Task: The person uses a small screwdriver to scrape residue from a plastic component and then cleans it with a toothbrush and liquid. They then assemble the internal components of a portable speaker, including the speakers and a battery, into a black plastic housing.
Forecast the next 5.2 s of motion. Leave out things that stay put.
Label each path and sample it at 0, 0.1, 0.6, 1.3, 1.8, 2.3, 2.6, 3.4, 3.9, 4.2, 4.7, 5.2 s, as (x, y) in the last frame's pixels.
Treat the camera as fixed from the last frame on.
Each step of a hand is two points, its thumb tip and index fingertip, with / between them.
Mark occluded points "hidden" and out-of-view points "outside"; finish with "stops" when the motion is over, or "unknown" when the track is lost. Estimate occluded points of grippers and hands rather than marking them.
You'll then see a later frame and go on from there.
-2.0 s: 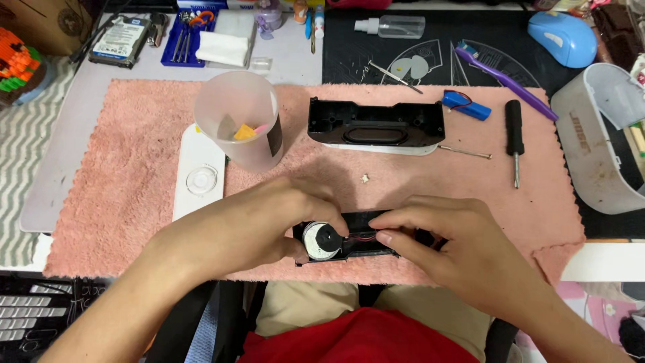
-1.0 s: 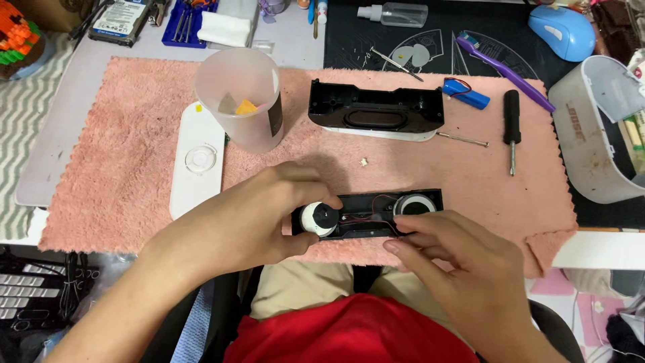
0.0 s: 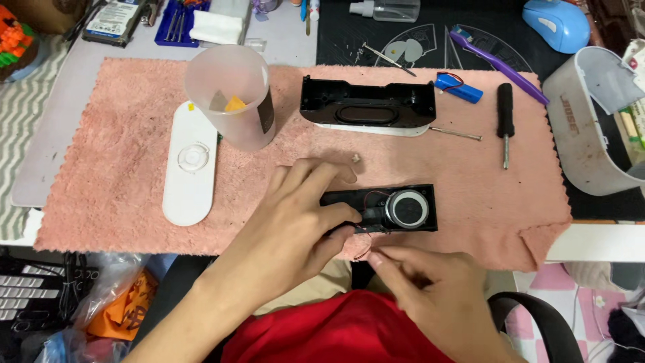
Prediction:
silver and black round speaker driver: (407, 209) (407, 209) (407, 209) (407, 209) (399, 210) (392, 212) (406, 207) stops
left hand: (354, 236)/(354, 226) (357, 233)/(353, 229) (372, 220)/(362, 215) (301, 223)/(307, 207) (348, 275)/(342, 266) (344, 269)/(347, 255) (347, 243)/(353, 220) (371, 236)/(376, 218) (328, 201)/(325, 197) (312, 188)/(314, 188) (310, 181)/(311, 182) (298, 226)/(301, 212)
right hand: (377, 259)/(373, 261) (371, 257)/(361, 254) (372, 240)/(355, 241) (364, 288)/(349, 258) (371, 206)/(361, 203) (393, 208)/(384, 208) (409, 237)/(392, 237) (385, 231)/(389, 214) (431, 187)/(431, 185) (431, 182)/(431, 180) (446, 199)/(442, 195) (436, 236)/(441, 195)

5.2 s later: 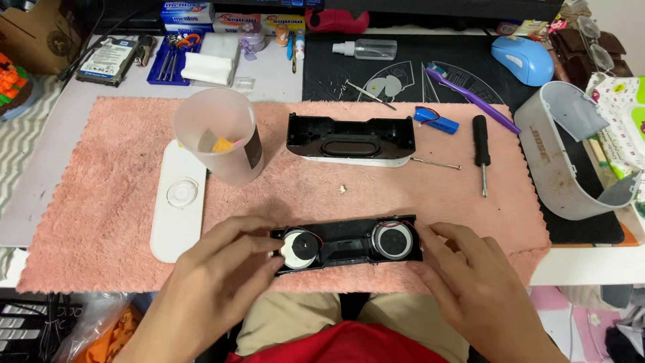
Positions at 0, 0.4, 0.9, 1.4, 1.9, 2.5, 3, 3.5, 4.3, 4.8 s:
blue battery pack with wires: (436, 121) (436, 121) (440, 115) (399, 229) (351, 282) (368, 266) (342, 255) (337, 256) (341, 253) (339, 251)
black plastic speaker housing tray: (346, 243) (346, 243) (348, 240) (329, 255) (337, 250) (337, 250) (339, 249) (341, 247) (348, 246) (350, 245)
left hand: (278, 264)/(281, 250) (282, 272)/(283, 247) (287, 263)/(290, 251) (365, 279)/(360, 221) (329, 312)/(326, 292) (317, 304)/(307, 263) (328, 271)/(337, 248) (331, 265)/(340, 254) (339, 266)/(351, 248) (345, 263)/(349, 245)
right hand: (416, 267)/(418, 227) (459, 178)/(448, 165) (444, 125)/(438, 94) (405, 245)/(400, 197) (423, 292)/(391, 256) (387, 290)/(392, 267) (370, 271)/(368, 244) (374, 286)/(372, 262) (373, 277)/(374, 246) (366, 279)/(373, 254)

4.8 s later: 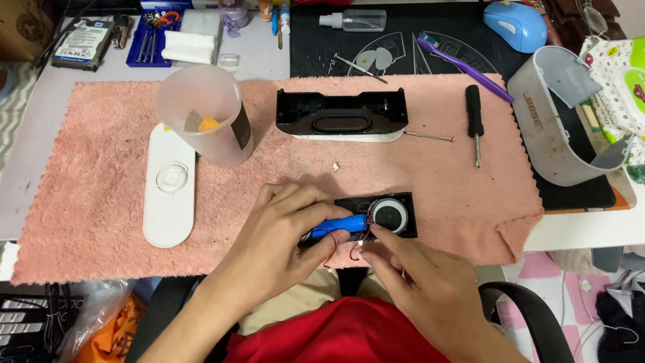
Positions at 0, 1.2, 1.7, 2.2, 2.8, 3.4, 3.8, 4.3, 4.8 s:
white-backed round speaker driver: (300, 234) (300, 234) hidden hidden hidden hidden (299, 223) stops
left hand: (346, 235)/(350, 218) (341, 239)/(352, 221) (352, 236)/(347, 226) (354, 228)/(346, 230) (353, 224)/(354, 222) (357, 230)/(356, 209) (330, 227)/(336, 217) (318, 233)/(322, 198) (321, 229)/(321, 209)
right hand: (367, 251)/(374, 225) (367, 262)/(352, 262) (383, 258)/(378, 244) (372, 255)/(361, 256) (365, 257)/(353, 253) (351, 267)/(332, 263) (375, 266)/(371, 261) (366, 246)/(373, 222) (363, 253)/(368, 225)

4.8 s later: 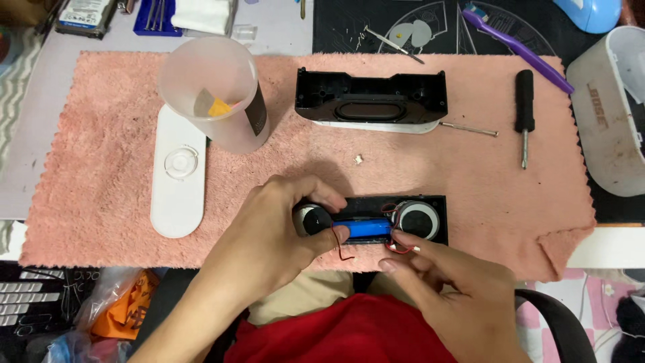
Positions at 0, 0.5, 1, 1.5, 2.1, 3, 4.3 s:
black plastic speaker housing tray: (368, 221) (365, 223) (360, 224) (362, 227) (339, 236) (371, 228) (377, 219)
white-backed round speaker driver: (313, 220) (313, 228) (308, 235) (309, 234) (308, 233) (319, 237) (324, 226)
small silver screwdriver: (470, 129) (470, 129) (470, 129) (470, 129) (470, 129) (470, 129) (495, 127)
left hand: (342, 234)/(343, 211) (346, 247)/(345, 199) (342, 263)/(340, 233) (336, 265)/(338, 213) (329, 268)/(323, 227) (348, 262)/(337, 231) (303, 220)/(348, 212)
right hand: (387, 263)/(395, 232) (374, 249)/(371, 241) (418, 227)/(415, 223) (408, 236)/(408, 226) (336, 235)/(344, 232) (435, 206)/(412, 197) (520, 140)/(518, 128)

